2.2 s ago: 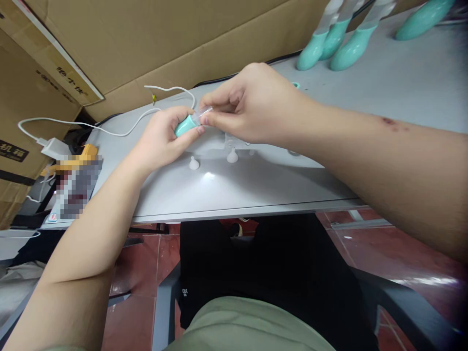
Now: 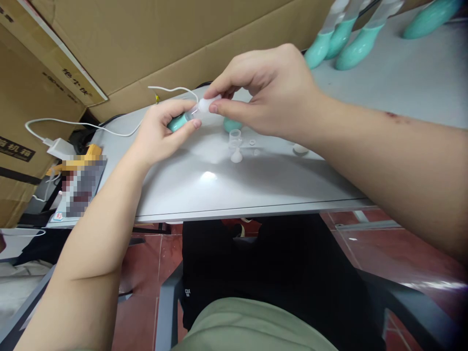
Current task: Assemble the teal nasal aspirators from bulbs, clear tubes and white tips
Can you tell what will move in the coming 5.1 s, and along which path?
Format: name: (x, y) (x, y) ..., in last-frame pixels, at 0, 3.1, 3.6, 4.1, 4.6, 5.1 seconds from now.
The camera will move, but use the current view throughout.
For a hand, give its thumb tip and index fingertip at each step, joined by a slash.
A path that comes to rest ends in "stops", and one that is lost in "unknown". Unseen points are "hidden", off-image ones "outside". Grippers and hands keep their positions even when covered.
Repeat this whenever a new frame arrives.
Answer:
clear plastic tube: (193, 114) (177, 108) stops
white nozzle tip: (205, 104) (174, 97) stops
white nozzle tip: (236, 156) (236, 156) (233, 126) stops
left hand: (205, 123)/(200, 115) (227, 158)/(226, 161) (242, 136)/(215, 141) (243, 134)/(215, 142) (247, 132)/(212, 142) (248, 134)/(215, 142)
right hand: (212, 103)/(199, 108) (256, 145)/(250, 153) (228, 121)/(242, 120) (234, 119)/(238, 123) (226, 122)/(245, 120) (228, 129)/(246, 126)

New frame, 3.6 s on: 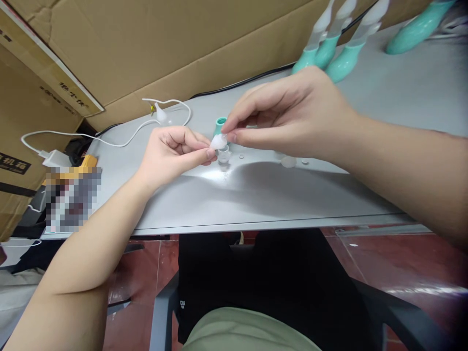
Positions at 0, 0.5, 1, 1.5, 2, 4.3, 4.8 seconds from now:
clear plastic tube: (224, 158) (224, 158) (224, 158) (224, 158) (224, 158) (223, 154) (223, 144)
white nozzle tip: (219, 142) (216, 140) (218, 139) (218, 143) (220, 146) (227, 170) (227, 170)
left hand: (225, 154)/(203, 156) (226, 153)/(202, 157) (229, 152)/(200, 156) (230, 154)/(203, 157) (223, 158)/(222, 145) (210, 157)/(219, 157) (222, 148)/(219, 147)
right hand: (212, 139)/(227, 138) (219, 137)/(223, 141) (211, 140)/(230, 138) (212, 148)/(229, 145) (215, 152)/(222, 142) unknown

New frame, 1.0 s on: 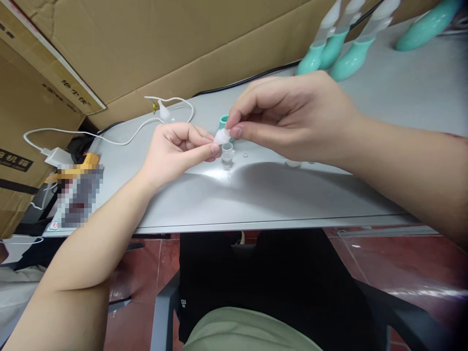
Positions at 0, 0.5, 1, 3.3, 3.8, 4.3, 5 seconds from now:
clear plastic tube: (227, 153) (227, 153) (227, 153) (226, 153) (226, 142) stops
white nozzle tip: (222, 137) (222, 141) (224, 144) (231, 169) stops
left hand: (234, 150)/(203, 154) (235, 153)/(206, 155) (227, 157)/(226, 143) (213, 155)/(222, 156) (226, 146)/(222, 146) (229, 146)/(220, 145) (231, 149)/(223, 151)
right hand: (215, 138)/(234, 136) (216, 146)/(233, 143) (219, 151)/(226, 140) unknown

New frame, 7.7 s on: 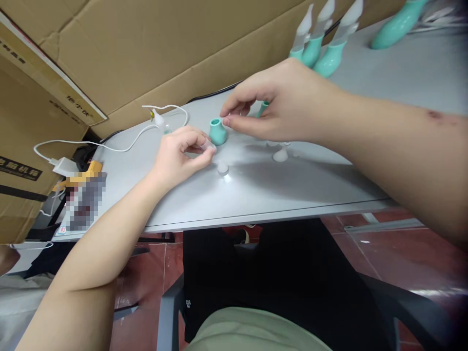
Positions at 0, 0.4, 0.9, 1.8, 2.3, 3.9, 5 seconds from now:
round teal bulb: (218, 132) (218, 132) (218, 132) (209, 128) (208, 133) (206, 131) (205, 138)
clear plastic tube: (211, 147) (215, 130) (235, 84) (217, 109) (220, 114) (217, 115) (217, 121)
white nozzle tip: (222, 168) (222, 168) (222, 168) (222, 168) (222, 168) (222, 168) (220, 108)
left hand: (209, 151)/(206, 153) (219, 134)/(195, 113) (220, 131)/(212, 104) (224, 120)/(219, 133) (227, 125)/(218, 138) (223, 119)/(217, 133) (221, 119)/(217, 134)
right hand: (221, 126)/(225, 126) (210, 141)/(196, 138) (201, 118)/(207, 99) (213, 107)/(219, 101) (219, 113)/(221, 122) (215, 115)/(222, 123) (223, 106)/(224, 106)

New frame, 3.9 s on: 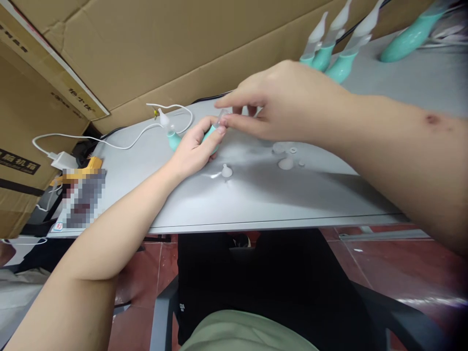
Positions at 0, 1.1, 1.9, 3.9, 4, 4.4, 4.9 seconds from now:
round teal bulb: (211, 134) (210, 140) (208, 143) (218, 129) stops
clear plastic tube: (223, 117) (223, 124) (221, 134) (216, 113) stops
white nozzle tip: (227, 171) (228, 111) (230, 129) (214, 102) stops
wide white nozzle tip: (286, 163) (286, 163) (286, 163) (286, 163) (286, 163) (277, 165) (251, 159)
left hand: (230, 122)/(222, 135) (228, 122)/(222, 137) (224, 138)/(227, 137) (250, 165)/(294, 139) (245, 168)/(289, 152) (251, 171)/(289, 151) (237, 159)/(243, 161)
right hand: (222, 118)/(228, 126) (230, 108)/(232, 109) (239, 129)/(233, 132) (302, 153)/(288, 161) (304, 158)/(287, 164) (290, 162)/(278, 171) (270, 153)/(270, 166)

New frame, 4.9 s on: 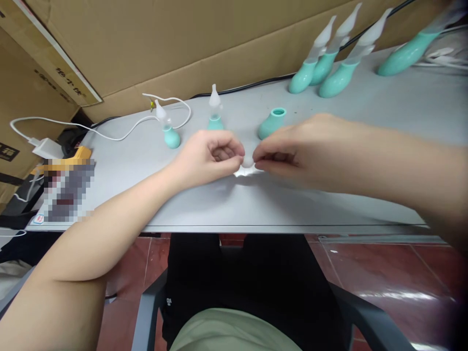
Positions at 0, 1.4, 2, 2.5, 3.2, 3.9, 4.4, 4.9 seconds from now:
wide white nozzle tip: (247, 161) (236, 126) (236, 133) (236, 134) (241, 139) (240, 137) (240, 141) (239, 143)
left hand: (233, 160)/(239, 162) (232, 127)/(230, 124) (236, 140)/(237, 131) (241, 137)/(232, 144) (241, 144)/(243, 148) (243, 143)/(237, 146) (231, 147)/(235, 151) (231, 147)/(233, 153)
right hand: (266, 156)/(265, 169) (239, 124)/(240, 124) (241, 128)/(237, 130) (239, 130)/(243, 134) (236, 138)/(246, 137) (234, 142)/(243, 137) (226, 147)/(241, 139) (233, 146)/(240, 144)

